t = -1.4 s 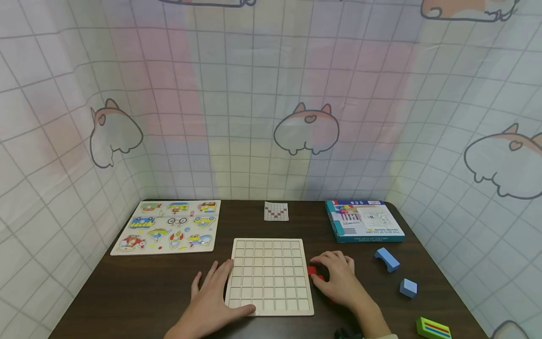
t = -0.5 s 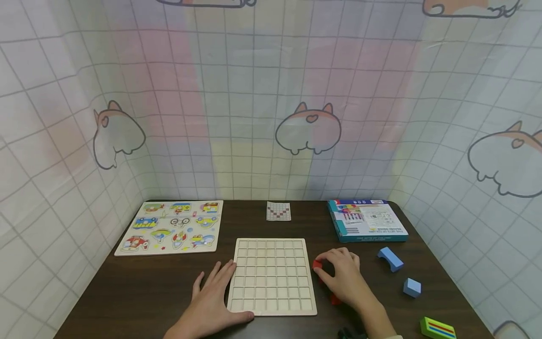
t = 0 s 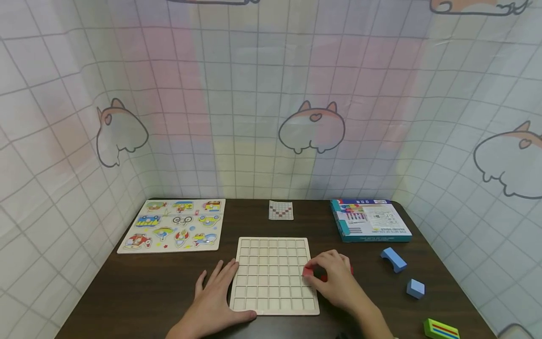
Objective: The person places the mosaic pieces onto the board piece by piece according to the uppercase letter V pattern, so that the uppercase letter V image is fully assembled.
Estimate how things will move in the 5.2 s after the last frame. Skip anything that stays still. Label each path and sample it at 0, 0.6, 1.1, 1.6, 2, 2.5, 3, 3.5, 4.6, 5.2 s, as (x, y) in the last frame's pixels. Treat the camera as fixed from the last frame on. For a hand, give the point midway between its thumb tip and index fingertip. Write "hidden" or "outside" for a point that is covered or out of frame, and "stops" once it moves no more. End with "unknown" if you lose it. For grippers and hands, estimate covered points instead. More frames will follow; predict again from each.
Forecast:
red square mosaic tile: (307, 272) (287, 287) (278, 293) stops
right hand: (302, 268) (283, 283) (275, 288) (271, 289) (270, 288) (272, 288) (285, 276) (303, 268) (321, 273) (320, 275)

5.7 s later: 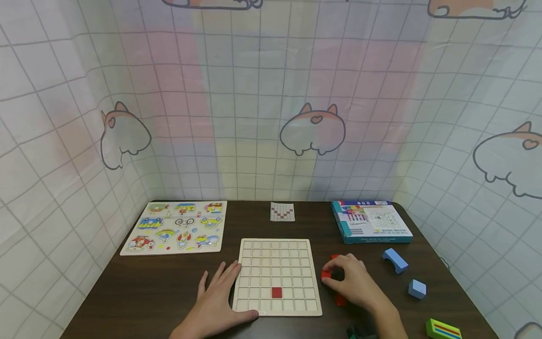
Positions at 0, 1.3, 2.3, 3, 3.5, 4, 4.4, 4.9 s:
red square mosaic tile: (326, 275) (290, 278) (267, 282) stops
right hand: (319, 271) (285, 276) (263, 281) (262, 278) (261, 280) (262, 277) (264, 276) (279, 275)

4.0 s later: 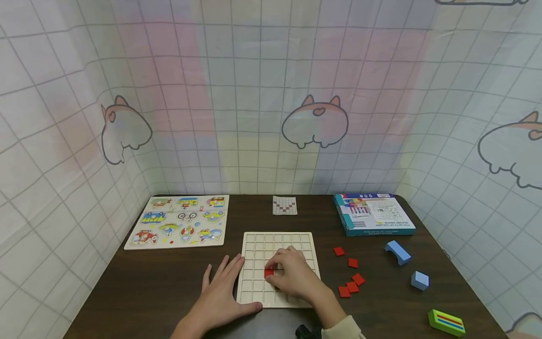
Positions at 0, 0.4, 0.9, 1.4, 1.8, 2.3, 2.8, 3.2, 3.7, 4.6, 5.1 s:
red square mosaic tile: (339, 250) (339, 250) (339, 250) (339, 250) (339, 250) (339, 250) (339, 250) (339, 250) (337, 252) (318, 256) (303, 259)
right hand: (265, 270) (267, 269) (282, 268) (298, 266) (311, 260) (325, 252) (332, 248) (332, 247) (331, 250) (313, 253) (297, 256)

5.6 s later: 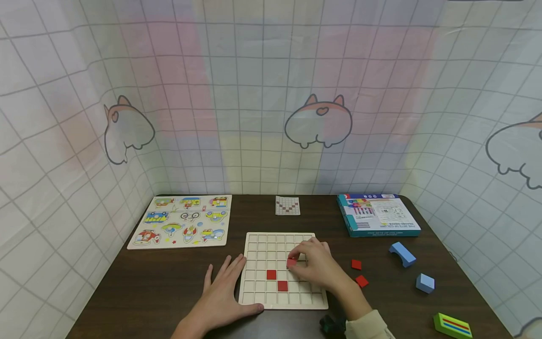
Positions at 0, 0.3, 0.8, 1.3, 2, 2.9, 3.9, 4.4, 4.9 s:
red square mosaic tile: (291, 263) (279, 263) (265, 264) (261, 263) stops
right hand: (287, 260) (276, 260) (263, 259) (259, 260) (261, 261) (299, 256) (332, 257) (342, 261) (349, 263)

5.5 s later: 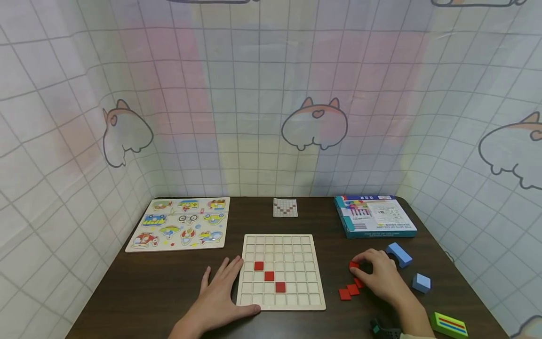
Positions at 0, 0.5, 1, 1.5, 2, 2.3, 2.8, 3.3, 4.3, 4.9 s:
red square mosaic tile: (354, 265) (345, 262) (330, 258) (319, 256) (307, 255) (299, 255) (284, 255) (266, 255) (249, 255) (250, 255)
right hand: (346, 263) (339, 259) (324, 256) (313, 254) (303, 254) (295, 254) (280, 253) (263, 253) (247, 253) (249, 251)

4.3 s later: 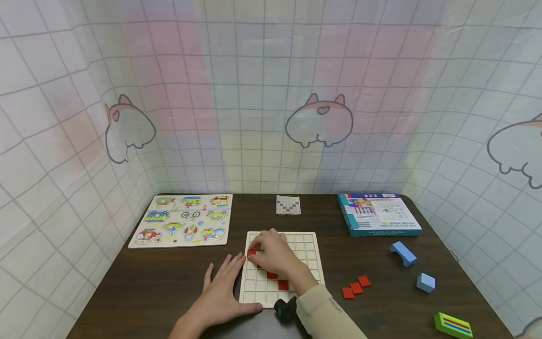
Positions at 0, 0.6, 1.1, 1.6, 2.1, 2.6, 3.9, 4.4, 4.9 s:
right hand: (250, 251) (252, 249) (260, 250) (277, 260) (293, 264) (301, 266) (332, 276) (339, 285) (340, 288)

